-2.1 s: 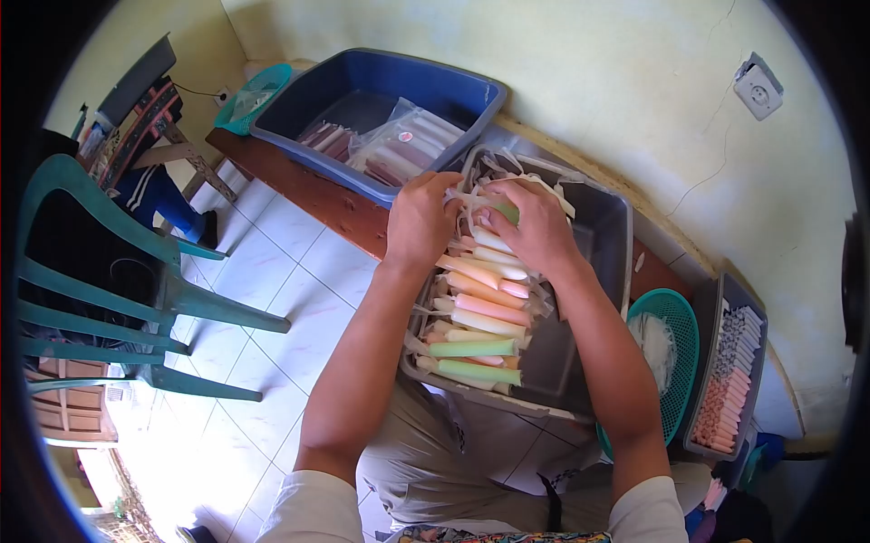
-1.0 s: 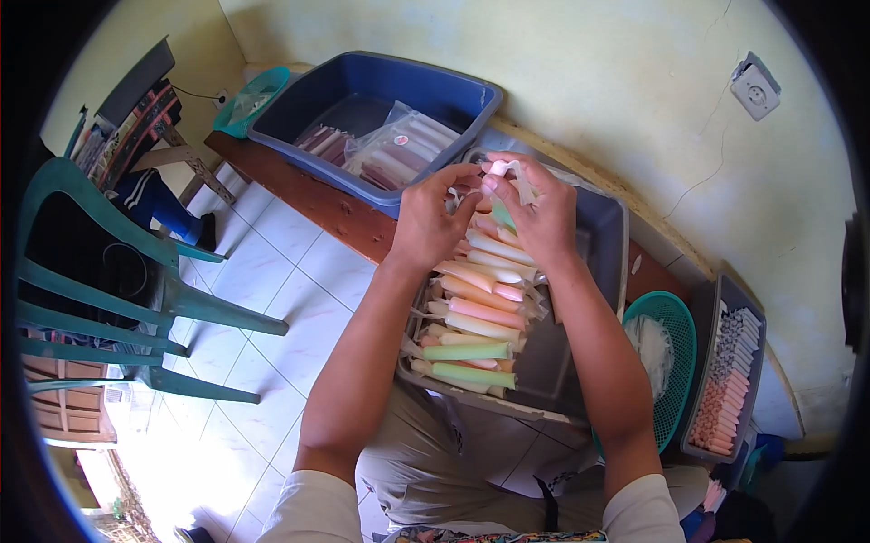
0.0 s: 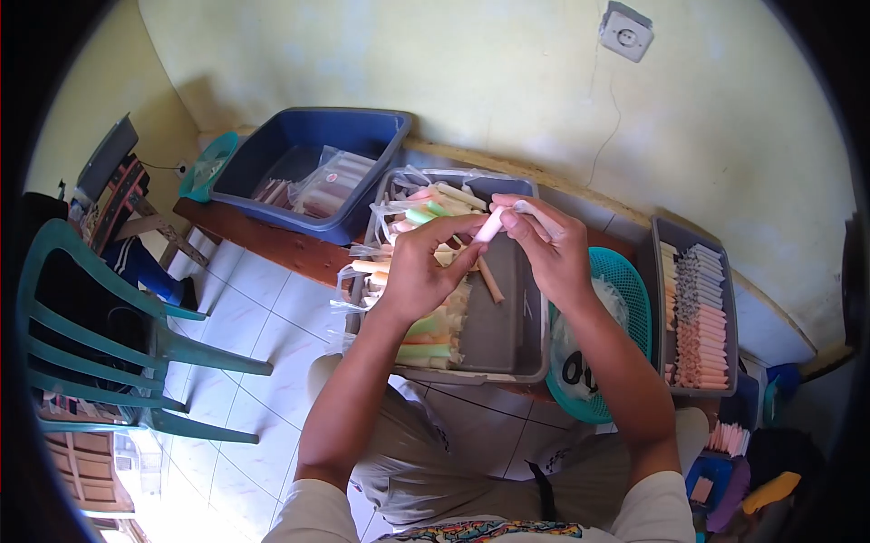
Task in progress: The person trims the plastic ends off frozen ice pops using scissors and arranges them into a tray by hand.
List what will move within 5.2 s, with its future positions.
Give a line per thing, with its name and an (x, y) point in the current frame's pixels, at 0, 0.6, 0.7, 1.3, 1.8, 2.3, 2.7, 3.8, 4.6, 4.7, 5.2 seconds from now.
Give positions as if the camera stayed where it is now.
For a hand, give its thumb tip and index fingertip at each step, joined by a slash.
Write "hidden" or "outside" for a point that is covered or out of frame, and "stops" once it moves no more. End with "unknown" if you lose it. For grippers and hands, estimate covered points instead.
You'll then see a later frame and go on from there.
pink ice pop: (489, 227) (604, 289) (612, 290) (604, 288) (598, 286) (595, 284) (581, 266) (588, 286) stops
black-handled scissors: (579, 361) (579, 361) (579, 361) (579, 361) (584, 344) (585, 340) (608, 336) (610, 335) (605, 338) stops
left hand: (481, 249)/(486, 215) (586, 304)/(606, 278) (596, 305)/(616, 282) (590, 305)/(607, 279) (587, 299)/(600, 276) (583, 297)/(595, 275) (569, 280)/(579, 259) (573, 293)/(590, 276) (569, 292)/(587, 277) stops
right hand: (503, 218)/(498, 199) (632, 282)/(623, 272) (637, 282)/(627, 275) (625, 301)/(619, 286) (580, 371)/(598, 333) (579, 367)/(597, 323) (593, 378)/(615, 320) (599, 369)/(617, 307) (595, 371)/(611, 312) stops

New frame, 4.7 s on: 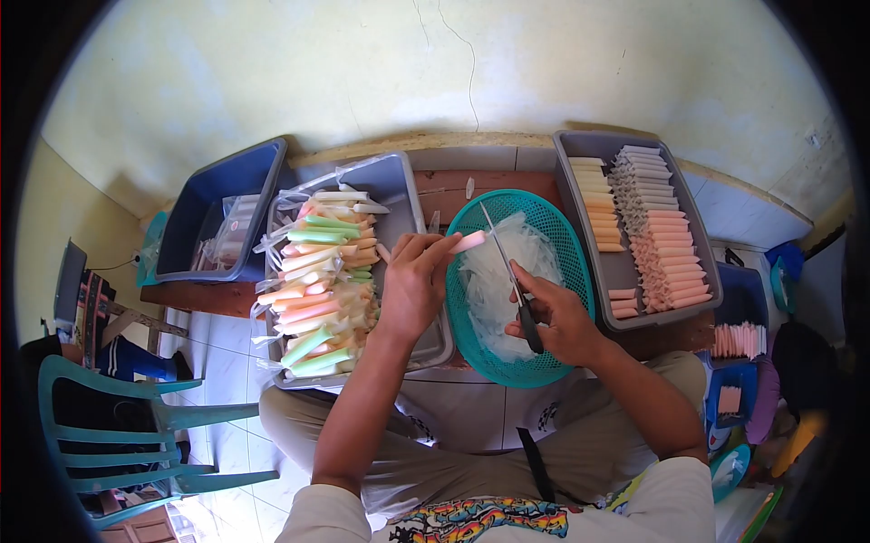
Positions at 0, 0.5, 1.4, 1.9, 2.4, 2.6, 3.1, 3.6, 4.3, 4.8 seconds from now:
pink ice pop: (462, 244) (460, 245) (473, 242) (598, 238) (641, 247) (629, 268) (621, 285) stops
left hand: (445, 258)/(457, 235) (441, 257)/(453, 235) (472, 263)/(468, 214) (582, 245)/(569, 220) (621, 249)/(625, 237) (620, 261)/(617, 262) (599, 275)/(597, 276) (603, 275)/(598, 277) (600, 276)/(597, 279) (609, 261)/(615, 260)
right hand: (503, 335)/(511, 261) (503, 333)/(512, 261) (519, 328)/(511, 279) (629, 257)/(634, 231) (653, 255)/(652, 244) (635, 266)/(630, 265) (627, 278)/(625, 279) (629, 283)/(626, 284) (631, 286)/(628, 286) (652, 260)/(643, 252)

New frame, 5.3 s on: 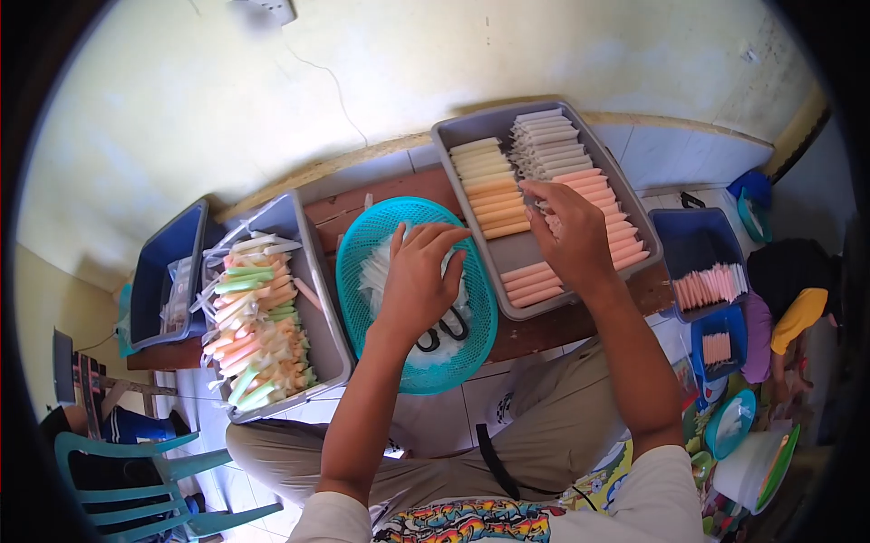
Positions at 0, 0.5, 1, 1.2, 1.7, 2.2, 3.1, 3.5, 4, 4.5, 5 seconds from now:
pink ice pop: hidden hidden hidden hidden (238, 259) (238, 259) (230, 256) (215, 245) (213, 253) (260, 244) (340, 232)
left hand: (458, 252)/(466, 233) (360, 307)/(362, 290) (260, 331)/(256, 319) (223, 337)/(223, 325) (191, 306)/(190, 297) (205, 283)/(204, 276) (215, 282)/(216, 277) (192, 274)/(191, 265) (189, 274)/(187, 260) (236, 270)/(235, 247) (327, 249)/(325, 229)
right hand: (533, 210)/(528, 185) (419, 299)/(404, 270) (287, 335)/(267, 312) (253, 338)/(238, 318) (224, 299)/(214, 285) (218, 263)/(212, 256) (219, 256)/(216, 250) (213, 246)/(214, 239) (211, 287)/(197, 262) (261, 288)/(236, 252) (342, 279)/(318, 234)

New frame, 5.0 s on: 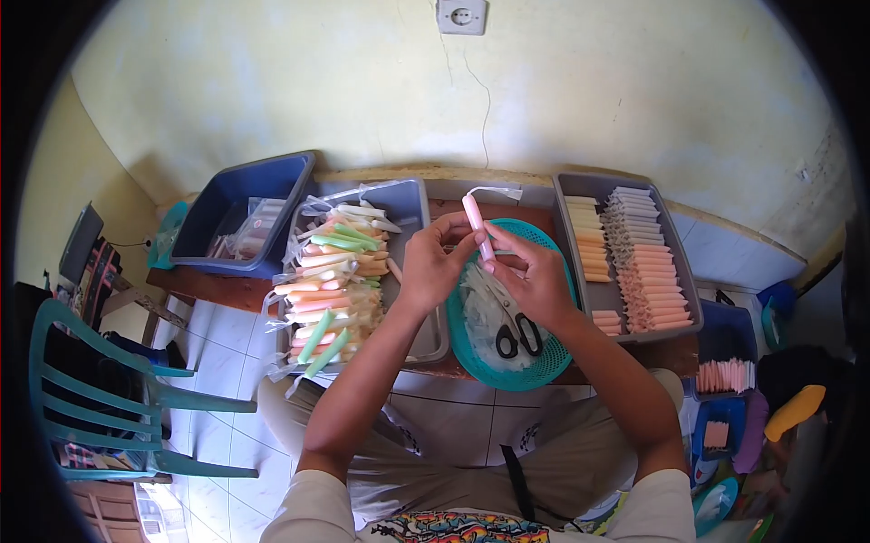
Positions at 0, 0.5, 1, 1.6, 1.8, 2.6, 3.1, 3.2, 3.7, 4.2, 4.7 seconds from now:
pink ice pop: (478, 228) (494, 248) (493, 254) (486, 246) (471, 234) (488, 254) (489, 258) (488, 259) (484, 268) (483, 269) (487, 256)
black-handled scissors: (510, 320) (510, 320) (508, 321) (513, 309) (518, 303) (526, 294) (524, 297) stops
left hand: (481, 235)/(478, 219) (497, 257)/(493, 241) (497, 266)/(491, 249) (491, 261)/(487, 241) (476, 248)/(472, 228) (480, 263)/(486, 244) (478, 266)/(489, 247) (478, 267)/(488, 249) (466, 275)/(493, 259) (466, 276)/(491, 260) (479, 264)/(486, 250)
right hand: (488, 263)/(486, 219) (511, 295)/(510, 255) (508, 342)/(512, 303) (518, 338)/(520, 301) (519, 340)/(522, 295) (511, 326)/(525, 273) (509, 324)/(525, 275) (508, 324)/(525, 276) (509, 335)/(522, 285) (506, 335)/(520, 288) (513, 329)/(523, 283)

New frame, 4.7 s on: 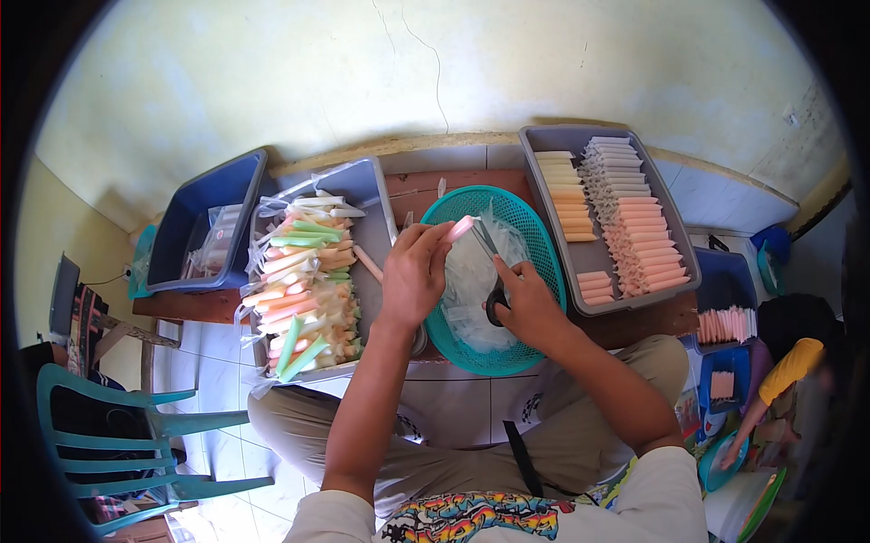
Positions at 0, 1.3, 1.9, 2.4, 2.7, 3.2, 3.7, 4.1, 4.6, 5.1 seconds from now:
pink ice pop: (455, 231) (518, 220) (607, 223) (587, 263) stops
black-handled scissors: (498, 274) (505, 301) stops
left hand: (445, 244)/(450, 227) (518, 240)/(508, 192) (588, 223)/(582, 208) (572, 249)/(576, 248) (570, 259)/(568, 261) (570, 259)/(564, 260) (569, 259)/(563, 259) (570, 255)/(571, 254) (584, 227)/(594, 212) (555, 235)/(564, 218)
right hand: (494, 306)/(499, 255) (530, 271)/(533, 235) (609, 232)/(606, 219) (598, 258)/(596, 262) (596, 263)/(593, 267) (601, 265)/(593, 266) (600, 267)/(596, 269) (602, 264)/(596, 266) (620, 245)/(614, 219) (608, 236)/(608, 212)

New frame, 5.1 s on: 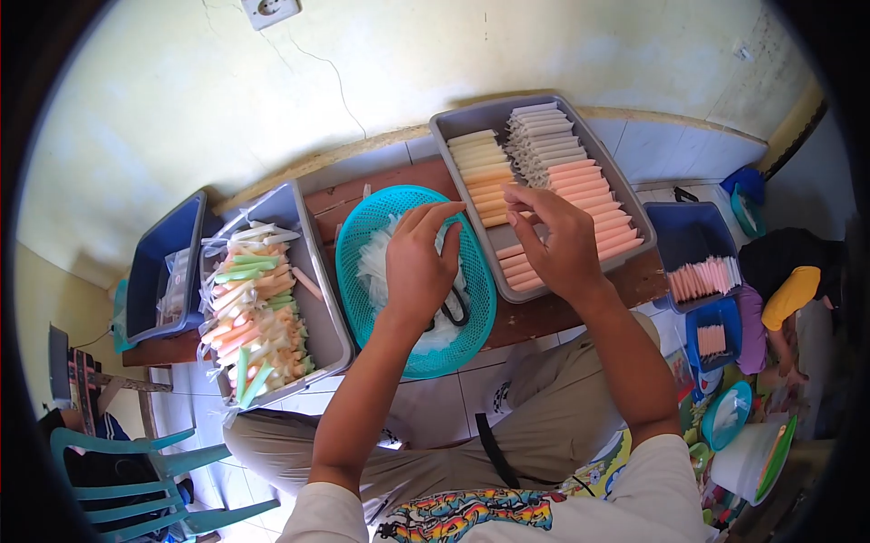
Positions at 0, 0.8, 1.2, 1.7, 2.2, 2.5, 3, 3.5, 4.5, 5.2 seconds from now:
green ice pop: (253, 259) (253, 259) (253, 259) (253, 259) (247, 258) (240, 267) (229, 263) (299, 264) (380, 236) (387, 246)
black-handled scissors: (444, 299) (444, 299) (444, 299) (444, 299) (444, 299) (444, 299) (444, 299) (444, 299) (444, 299) (427, 291)
left hand: (458, 225)/(462, 206) (326, 275)/(320, 259) (243, 277)/(239, 267) (216, 282)/(221, 270) (224, 286)/(222, 274) (211, 279)/(209, 268) (209, 270)/(196, 249) (276, 269)/(270, 247) (375, 254)/(370, 235) (378, 262)/(371, 240)
right hand: (515, 215)/(511, 188) (376, 275)/(364, 242) (267, 280)/(253, 253) (246, 275)/(244, 266) (250, 276)/(246, 266) (245, 273)/(238, 263) (233, 280)/(214, 261) (288, 285)/(264, 238) (407, 285)/(400, 238) (434, 315)/(427, 278)

